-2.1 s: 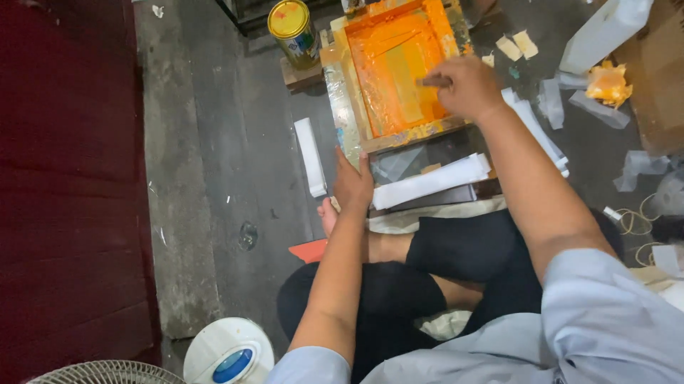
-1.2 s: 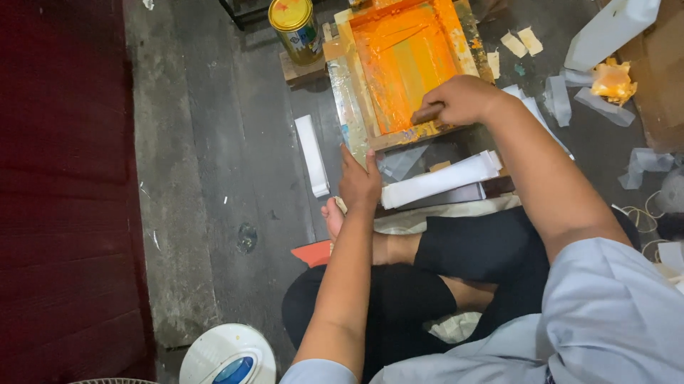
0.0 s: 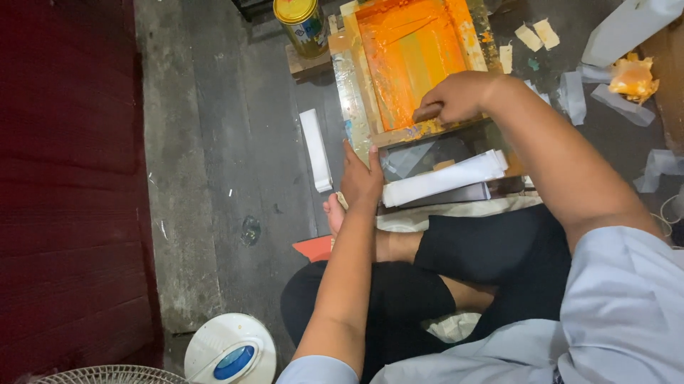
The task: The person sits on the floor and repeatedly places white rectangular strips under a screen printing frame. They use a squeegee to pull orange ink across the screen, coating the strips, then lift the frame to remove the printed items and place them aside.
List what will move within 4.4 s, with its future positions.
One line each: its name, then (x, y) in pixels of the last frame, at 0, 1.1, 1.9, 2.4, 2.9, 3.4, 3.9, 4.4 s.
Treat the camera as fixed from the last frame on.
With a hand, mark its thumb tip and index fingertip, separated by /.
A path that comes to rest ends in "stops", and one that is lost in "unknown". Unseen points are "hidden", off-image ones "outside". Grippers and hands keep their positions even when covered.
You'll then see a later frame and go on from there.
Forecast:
wooden squeegee: (432, 111) (419, 114) (393, 72) (410, 101) (386, 56) (419, 117) (405, 55) (429, 115)
right hand: (445, 118)/(430, 122) (433, 120)/(422, 117) (406, 79)/(398, 77) (421, 101)/(400, 107) (402, 69)/(395, 66) (432, 124)/(415, 116) (411, 76)/(402, 49) (438, 122)/(427, 116)

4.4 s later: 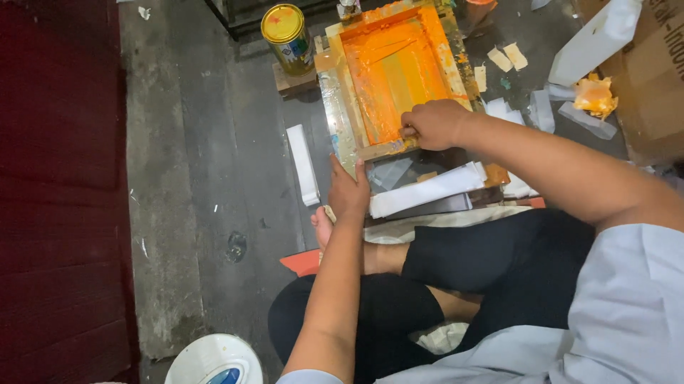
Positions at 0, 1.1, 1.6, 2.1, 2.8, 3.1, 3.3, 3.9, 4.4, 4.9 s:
wooden squeegee: (414, 130) (412, 125) (385, 83) (411, 127) (393, 79) (413, 127) (411, 124) (385, 90) (406, 125) (406, 126)
right hand: (422, 137)/(411, 131) (425, 134)/(410, 132) (393, 100)/(380, 78) (425, 134)/(402, 127) (407, 91)/(394, 89) (426, 135)/(407, 127) (422, 131)/(404, 126) (396, 103)/(384, 89) (412, 131)/(408, 128) (411, 133)/(411, 129)

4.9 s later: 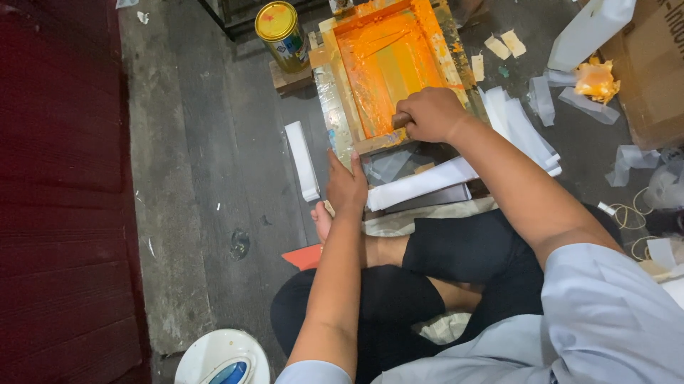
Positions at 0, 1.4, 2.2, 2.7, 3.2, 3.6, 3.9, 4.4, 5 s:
wooden squeegee: (405, 118) (411, 99) (412, 82) (384, 60) (411, 105) (381, 61) (405, 108) (470, 93) (450, 97)
right hand: (410, 126)/(410, 122) (416, 105)/(408, 90) (416, 88)/(412, 72) (402, 69)/(385, 67) (423, 108)/(405, 109) (395, 67)/(381, 65) (416, 109)/(403, 118) (485, 104)/(466, 84) (453, 129)/(428, 109)

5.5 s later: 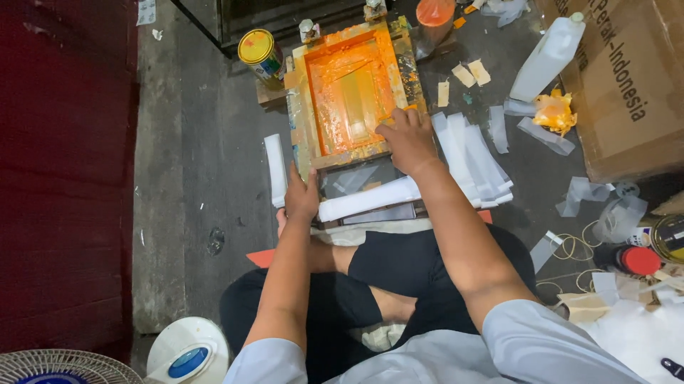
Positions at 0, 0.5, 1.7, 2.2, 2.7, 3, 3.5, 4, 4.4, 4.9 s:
wooden squeegee: (398, 124) (398, 123) (398, 93) (397, 80) (397, 81) (397, 84) (396, 97) (396, 119) (399, 123) (404, 126)
orange-inked screen printing frame: (353, 95) (352, 95) (344, 81) (344, 75) (348, 73) (348, 74) (350, 82) (351, 94) (352, 101) (347, 104)
translucent white strip: hidden hidden (351, 142) (351, 142) (358, 141) (360, 144) (361, 166) (348, 216) (335, 239) (329, 292)
left hand: (313, 169)/(293, 164) (312, 169)/(293, 166) (314, 172)/(293, 167) (358, 167)/(365, 145) (352, 176)/(364, 163) (351, 181)/(362, 162) (339, 190)/(345, 178) (303, 218)/(307, 213) (300, 229)/(298, 224) (307, 258)/(306, 252)
right hand: (395, 152)/(380, 134) (394, 155)/(380, 133) (378, 128)/(382, 103) (382, 110)/(399, 82) (385, 112)/(402, 80) (384, 116)/(404, 82) (385, 128)/(398, 92) (389, 152)/(385, 116) (377, 180)/(366, 137) (341, 220)/(338, 218)

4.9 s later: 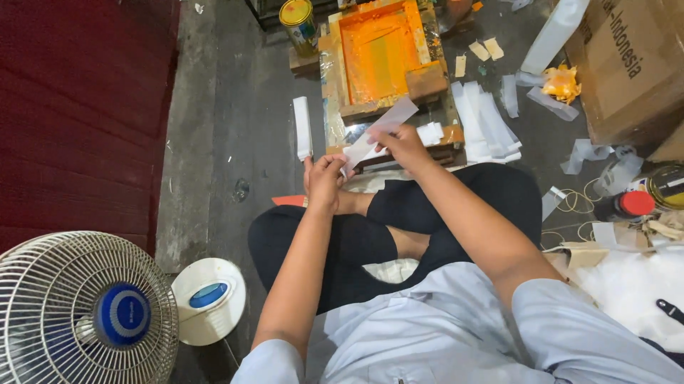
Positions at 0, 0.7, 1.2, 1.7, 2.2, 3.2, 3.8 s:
translucent white strip: (379, 131) (318, 144) (288, 138) (279, 134) (272, 118) (268, 103) (265, 102)
left hand: (344, 157)/(342, 154) (303, 160)/(303, 153) (288, 157)/(290, 152) (285, 153)/(283, 147) (286, 146)/(283, 140) (295, 147)/(300, 143) (291, 143)/(297, 143)
right hand: (372, 136)/(370, 136) (367, 113)/(367, 108) (337, 99)/(342, 103) (336, 107)/(339, 81) (319, 80)/(318, 81) (300, 79)/(292, 83) (296, 94)/(293, 91)

